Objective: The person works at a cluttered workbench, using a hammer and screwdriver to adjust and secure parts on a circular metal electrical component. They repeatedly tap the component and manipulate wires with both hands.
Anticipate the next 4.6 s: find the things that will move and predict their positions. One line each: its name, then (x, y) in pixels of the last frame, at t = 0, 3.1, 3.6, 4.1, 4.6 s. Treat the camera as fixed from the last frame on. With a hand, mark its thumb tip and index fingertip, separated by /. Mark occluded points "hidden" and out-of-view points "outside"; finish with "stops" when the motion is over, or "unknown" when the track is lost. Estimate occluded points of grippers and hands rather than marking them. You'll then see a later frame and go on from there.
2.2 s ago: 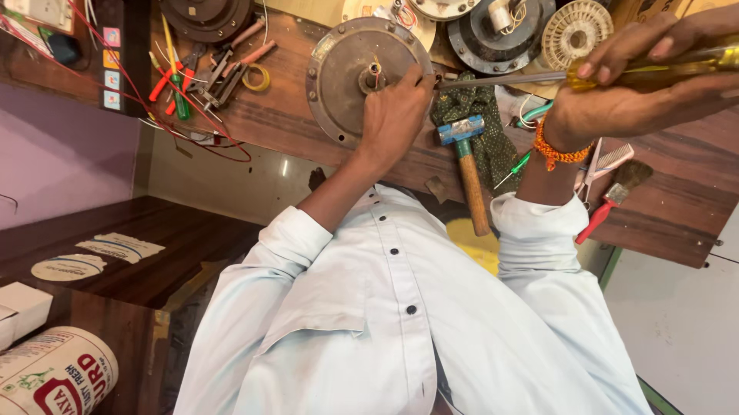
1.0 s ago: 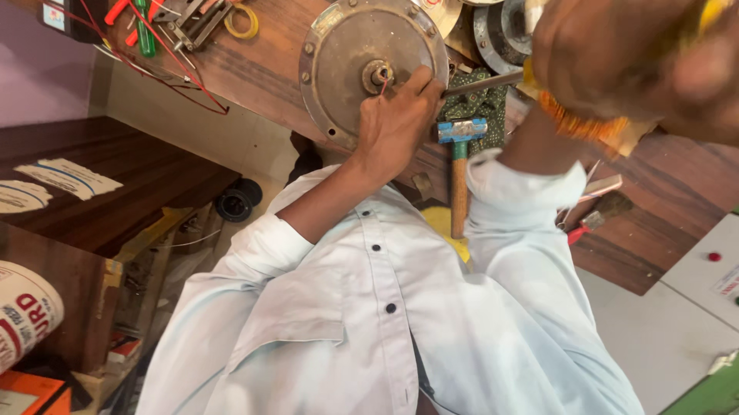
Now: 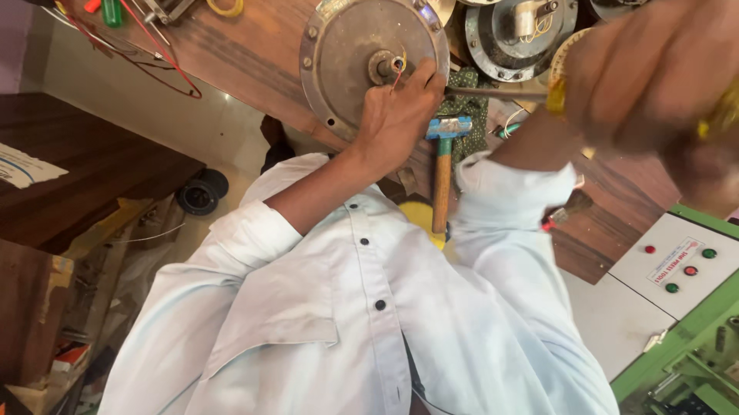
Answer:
long yellow-handled screwdriver: (561, 97) (588, 146) (573, 104) (546, 120) (550, 115)
right hand: (646, 134)/(627, 123) outside/(701, 147) (687, 137)/(660, 123) (640, 210)/(629, 178) (694, 155)/(654, 127)

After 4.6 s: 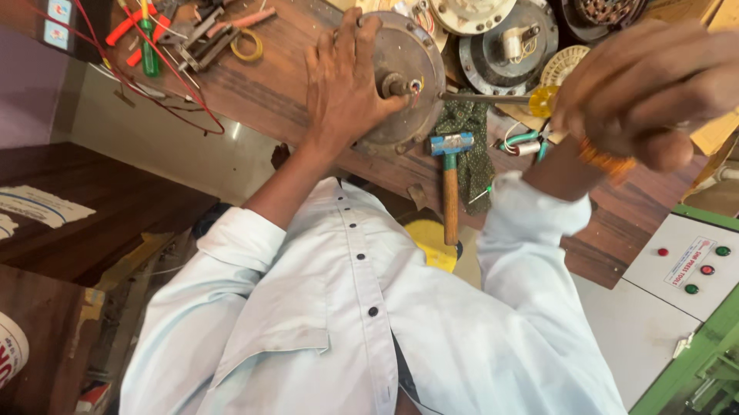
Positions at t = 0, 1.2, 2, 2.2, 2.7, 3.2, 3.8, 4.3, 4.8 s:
round grey-brown metal fan motor: (383, 81) (384, 73) (381, 72) (376, 76) (368, 80) (398, 85) (403, 83) (404, 83) (407, 88)
long yellow-handled screwdriver: (545, 101) (584, 225) (573, 196) stops
left hand: (406, 96)/(373, 17) (404, 72)/(408, 52) (414, 89)/(400, 59) (393, 95)/(417, 40) (388, 93)/outside (416, 89)/(394, 31) (424, 93)/(423, 69) (330, 68)/(332, 53) (359, 85)/(341, 42)
right hand: (668, 118)/(633, 103) (581, 234)/(573, 227) (562, 230)/(557, 218) (561, 228)/(558, 213) (551, 187)/(558, 185) (493, 132)/(501, 118) (492, 137)/(505, 118) (481, 142)/(489, 131) (412, 150)/(418, 147)

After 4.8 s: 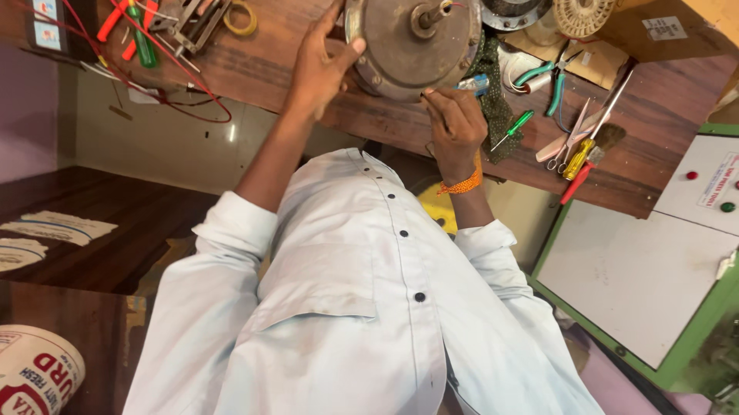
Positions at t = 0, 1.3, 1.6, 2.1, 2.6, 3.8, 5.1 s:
round grey-brown metal fan motor: (413, 32) (407, 24) (406, 18) (409, 22) (410, 27) stops
long yellow-handled screwdriver: (598, 127) (598, 127) (598, 127) (621, 143) (617, 167) (530, 130) (551, 112)
left hand: (363, 39)/outside (426, 100)/(418, 86) (393, 95)/(409, 75) (380, 98)/(395, 76) (397, 104)/(410, 66) (405, 99)/(425, 87) (408, 113)/(427, 86)
right hand: (429, 98)/(436, 91) (554, 144)/(529, 158) (590, 162)/(590, 168) (628, 173)/(655, 174) (698, 215)/(678, 201) (554, 175)/(592, 163) (592, 126)/(648, 97)

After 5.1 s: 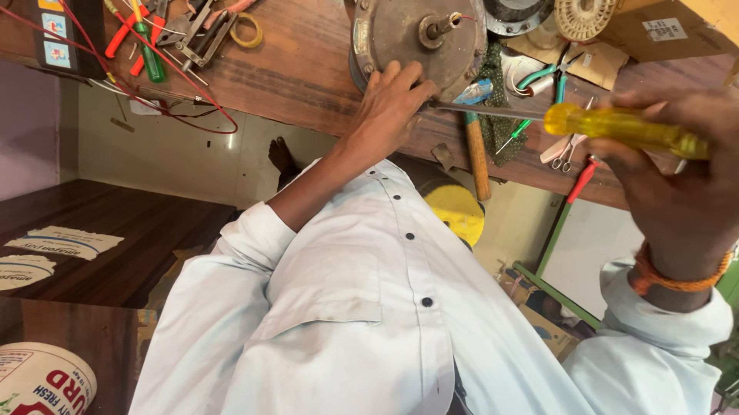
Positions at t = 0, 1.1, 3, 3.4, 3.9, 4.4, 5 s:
round grey-brown metal fan motor: (420, 39) (420, 41) (422, 46) (420, 41) (418, 44) (418, 32) (406, 32)
long yellow-handled screwdriver: (563, 119) (556, 113) (516, 126) (525, 149) (549, 150) (525, 130) (632, 37)
left hand: (416, 120)/(434, 93) (428, 114)/(432, 97) (449, 57)/(463, 5) (443, 40)/(453, 25) (445, 39)/(442, 33) (443, 33)/(448, 18) outside
right hand: (605, 132)/(662, 104) (579, 137)/(663, 102) (659, 194)/(592, 152) (668, 258)/(606, 208) (668, 246)/(579, 237) (625, 177)/(557, 154) outside

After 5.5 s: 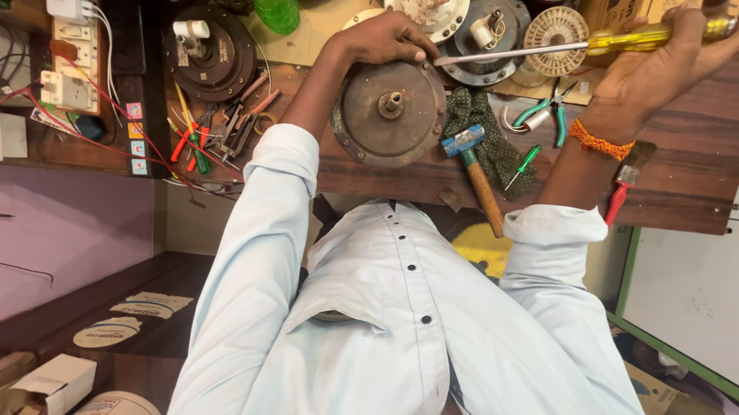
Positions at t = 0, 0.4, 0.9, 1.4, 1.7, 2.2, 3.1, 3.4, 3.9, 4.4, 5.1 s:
long yellow-handled screwdriver: (591, 45) (583, 50) (565, 33) (504, 16) (482, 5) (501, 4) (620, 143) (651, 171) (591, 179) (625, 141) (609, 110)
left hand: (429, 64)/(445, 52) (431, 72)/(445, 62) (431, 69)/(441, 62) (406, 64)/(409, 56) (407, 126)/(409, 92) (416, 139)/(410, 118) (406, 108)/(399, 86) (407, 119)/(398, 90) (407, 106)/(385, 83) (420, 94)/(392, 29) (415, 112)/(403, 43)
right hand: outside outside outside outside outside (523, 26)/(559, 25) outside/(733, 149) outside (709, 193)/(682, 198) (619, 181)/(610, 168) (460, 153)/(488, 124)

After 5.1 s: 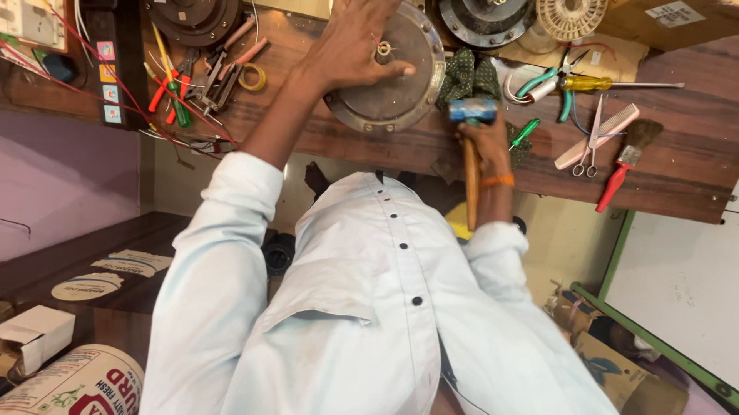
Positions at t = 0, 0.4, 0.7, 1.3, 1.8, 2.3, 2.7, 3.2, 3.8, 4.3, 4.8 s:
round grey-brown metal fan motor: (383, 67) (392, 70) (388, 65) (389, 64) (382, 67) (374, 66) (378, 65) (376, 66) (373, 65) (365, 68) (355, 68)
blue-headed hammer with wooden handle: (471, 157) (467, 142) (509, 170) (518, 188) (485, 139) (453, 135) (498, 157) (500, 152) (471, 165) (450, 140) (437, 137)
left hand: (412, 72)/outside (411, 45)/outside (397, 71)/(417, 35) (387, 73)/(405, 41) (399, 75)/(399, 50) (382, 68)/(390, 59) (381, 72)/(393, 49) (363, 77)/(389, 51) (360, 66)/(382, 44) (372, 87)/(342, 50) (351, 78)/(361, 59)
right hand: (458, 122)/(490, 92) (497, 117)/(537, 110) (528, 144)/(575, 145) (527, 147)/(578, 144) (480, 109)/(540, 75) (452, 113)/(504, 85) (497, 119)/(534, 112) (499, 119)/(538, 115) (465, 115)/(502, 98) (441, 112)/(482, 88) (451, 111)/(467, 92)

